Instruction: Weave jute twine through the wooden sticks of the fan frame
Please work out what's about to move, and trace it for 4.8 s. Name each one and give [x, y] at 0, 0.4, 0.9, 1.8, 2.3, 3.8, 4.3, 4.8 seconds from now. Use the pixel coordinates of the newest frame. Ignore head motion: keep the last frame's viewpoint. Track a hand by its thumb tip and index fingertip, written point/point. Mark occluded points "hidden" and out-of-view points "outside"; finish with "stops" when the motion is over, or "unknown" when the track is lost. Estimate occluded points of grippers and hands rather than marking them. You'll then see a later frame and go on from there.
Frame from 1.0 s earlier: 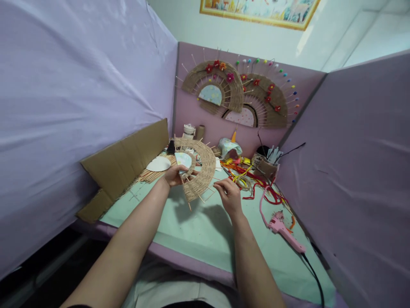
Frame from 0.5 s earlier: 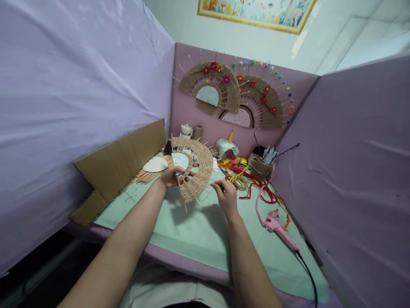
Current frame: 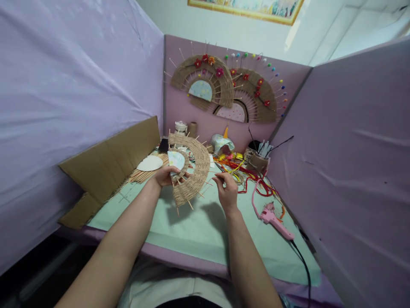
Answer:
semicircular woven jute fan with wooden sticks: [189, 169] [190, 171] [190, 172] [192, 172] [194, 168] [188, 176] [190, 181] [190, 182]
left hand: [178, 171]/[191, 168] [178, 174]/[189, 172] [178, 177]/[190, 175] [179, 178]/[192, 174] [186, 170]/[188, 165] [178, 170]/[182, 168] [178, 175]/[182, 171] [180, 177]/[184, 174]
right hand: [215, 177]/[215, 177] [216, 177]/[216, 177] [215, 177]/[216, 180] [215, 177]/[214, 180] [217, 175]/[215, 178] [220, 174]/[218, 175] [222, 174]/[221, 177] [229, 173]/[227, 173]

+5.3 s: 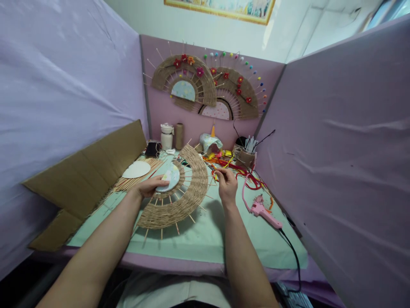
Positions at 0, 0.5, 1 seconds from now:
right hand: [218, 171]/[216, 171] [205, 164]/[203, 168] [192, 144]/[191, 146]

